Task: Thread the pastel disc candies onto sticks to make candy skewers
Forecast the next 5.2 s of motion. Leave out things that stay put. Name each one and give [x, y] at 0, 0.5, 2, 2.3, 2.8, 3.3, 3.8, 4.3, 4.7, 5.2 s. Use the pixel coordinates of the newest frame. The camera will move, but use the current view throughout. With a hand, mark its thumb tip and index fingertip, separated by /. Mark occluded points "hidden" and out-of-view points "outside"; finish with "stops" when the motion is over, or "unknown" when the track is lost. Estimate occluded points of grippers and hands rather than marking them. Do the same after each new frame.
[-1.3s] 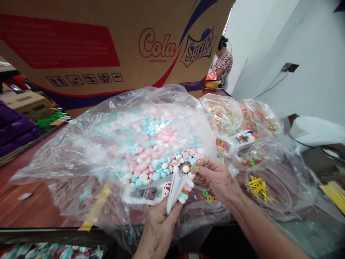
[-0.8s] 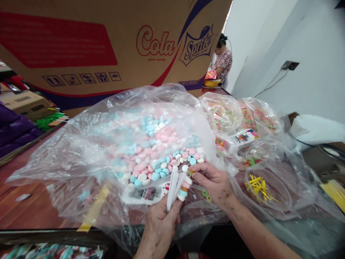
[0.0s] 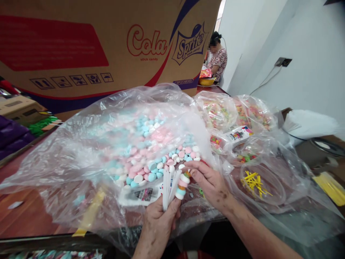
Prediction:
bundle of white sticks: [168, 189] [167, 196] [145, 195] [151, 194] [157, 193] stops
candy skewer with orange ring: [182, 187] [182, 191] [164, 186] [167, 185] [172, 186] [173, 185] [173, 183] stops
green ring candy: [187, 174] [186, 183] [167, 172] [172, 172] [177, 174] stops
left hand: [181, 196]/[178, 213] [179, 203]/[175, 223] [161, 198]/[162, 219] [164, 198]/[164, 220] [169, 198]/[167, 216] [169, 198]/[168, 213] [169, 199]/[166, 217] [170, 198]/[166, 218] [170, 198]/[167, 216] [167, 199]/[165, 220]
right hand: [192, 172]/[185, 166] [186, 182]/[184, 180] [184, 168]/[177, 166] [183, 170]/[176, 168] [182, 164]/[183, 160] [180, 164]/[180, 160] [180, 165]/[179, 162] [180, 165]/[180, 160] [177, 170]/[174, 166] [181, 163]/[177, 160]

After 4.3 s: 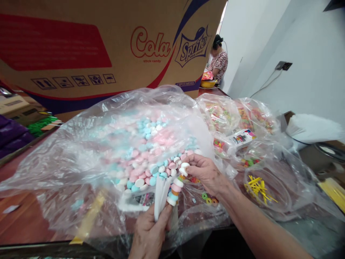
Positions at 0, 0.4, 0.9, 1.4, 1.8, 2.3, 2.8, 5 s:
bundle of white sticks: [160, 197] [160, 197] [158, 198] [158, 198] [157, 199] [157, 200] [166, 191] hidden
candy skewer with orange ring: [177, 186] [175, 187] [176, 185] [174, 187] [174, 188] [171, 192] [186, 170] [283, 163]
green ring candy: [181, 178] [178, 179] [179, 178] [178, 179] [176, 181] [182, 173] [190, 164] hidden
pair of white disc candies: [184, 169] [181, 173] [182, 169] [180, 172] [179, 175] [173, 182] [190, 157] [274, 158]
left hand: [172, 203]/[168, 225] [172, 203]/[169, 223] [170, 205]/[168, 226] [172, 204]/[169, 222] [169, 205]/[167, 225] [171, 204]/[167, 226] [182, 195]/[182, 215] unknown
right hand: [184, 169]/[183, 163] [181, 174]/[177, 170] [184, 167]/[180, 164] [184, 172]/[177, 167] [182, 178]/[174, 171] [180, 185]/[169, 175] [186, 175]/[184, 156] [286, 163]/[278, 155]

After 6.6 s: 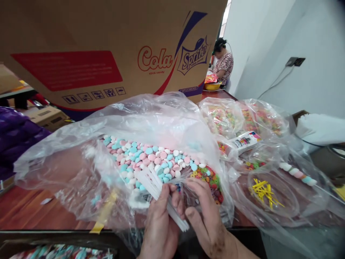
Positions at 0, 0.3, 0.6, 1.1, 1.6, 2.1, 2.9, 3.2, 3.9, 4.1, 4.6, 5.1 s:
bundle of white sticks: [161, 196] [162, 194] [168, 193] [160, 193] [159, 190] [156, 187] stops
candy skewer with yellow ring: hidden hidden hidden [174, 189] [173, 188] [170, 182] [170, 181] [172, 182] stops
left hand: [169, 182]/[175, 190] [171, 184]/[176, 190] [183, 193]/[184, 222] [176, 196]/[177, 204] [173, 194]/[175, 201] [171, 191]/[173, 199] [171, 192]/[173, 198] [172, 193]/[174, 198] [173, 192]/[174, 201] [174, 193]/[173, 205] [174, 193]/[174, 201] [173, 193]/[174, 200]
right hand: [190, 216]/[188, 185] [177, 232]/[179, 194] [184, 195]/[178, 197] [181, 185]/[177, 189] [201, 153]/[197, 152] [200, 184]/[196, 184] [199, 167]/[193, 168] [194, 171]/[192, 174] [200, 167]/[198, 167] [203, 170]/[199, 171] [191, 171]/[186, 172] [186, 169]/[182, 169]

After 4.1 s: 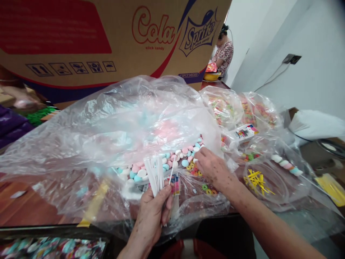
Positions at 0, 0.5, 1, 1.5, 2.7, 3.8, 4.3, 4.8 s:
bundle of white sticks: [156, 178] [156, 178] [154, 178] [154, 179] [171, 184] [169, 189] [165, 188] [162, 188]
candy skewer with yellow ring: [171, 174] [172, 174] [170, 174] [170, 175] [184, 179] [182, 182] [178, 186] [177, 183]
blue and white disc candies: hidden hidden hidden hidden [192, 160] [186, 169] [179, 186] [176, 185]
left hand: [171, 184]/[170, 196] [172, 184]/[171, 193] [171, 185]/[171, 191] [171, 185]/[172, 193] [179, 191]/[180, 199] [181, 195]/[179, 200] [177, 194]/[172, 205] [175, 193]/[172, 207]
right hand: [200, 161]/[197, 162] [189, 162]/[183, 163] [183, 160]/[179, 159] [187, 165]/[186, 165] [195, 159]/[196, 157] [192, 172]/[184, 165] [187, 186]/[179, 177] [200, 166]/[196, 167]

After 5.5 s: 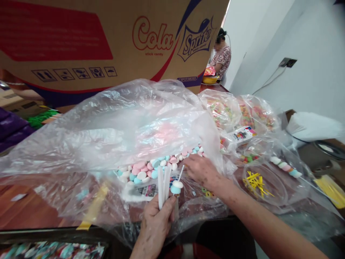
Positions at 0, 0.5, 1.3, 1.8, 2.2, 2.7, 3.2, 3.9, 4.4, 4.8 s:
bundle of white sticks: [163, 189] [169, 188] [165, 190] [155, 188] [155, 189] [155, 189] [157, 188] [165, 188] stops
yellow ring candy: hidden [189, 166] [179, 182] [171, 177] [172, 176] [172, 177] [174, 177] [180, 179] stops
left hand: [176, 195]/[174, 207] [179, 196]/[177, 207] [177, 196]/[172, 213] [171, 193]/[169, 213] [170, 194]/[169, 213] [171, 193]/[169, 214] [172, 194]/[170, 213] [176, 195]/[175, 206] [179, 196]/[177, 205] [177, 196]/[174, 210]
right hand: [190, 167]/[185, 169] [190, 167]/[188, 163] [187, 184]/[175, 174] [190, 160]/[188, 159] [191, 164]/[186, 163] [186, 167]/[183, 168] [187, 165]/[183, 165] [186, 161]/[188, 157] [184, 167]/[182, 164] [186, 171]/[179, 167]

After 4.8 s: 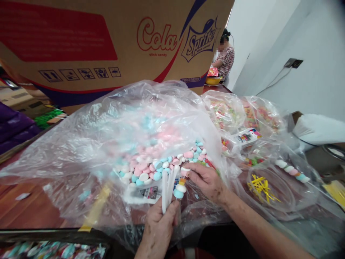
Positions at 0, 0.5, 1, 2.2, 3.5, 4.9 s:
yellow ring candy: [182, 182] [176, 190] [178, 183] [179, 183] [186, 188] [179, 189]
pink and white disc candies: [185, 171] [178, 184] [179, 175] [180, 176] [189, 182] [181, 184]
right hand: [189, 173]/[181, 169] [184, 190]/[173, 184] [206, 165]/[202, 163] [198, 180]/[198, 185] [199, 178]/[190, 172] [189, 185]/[180, 174]

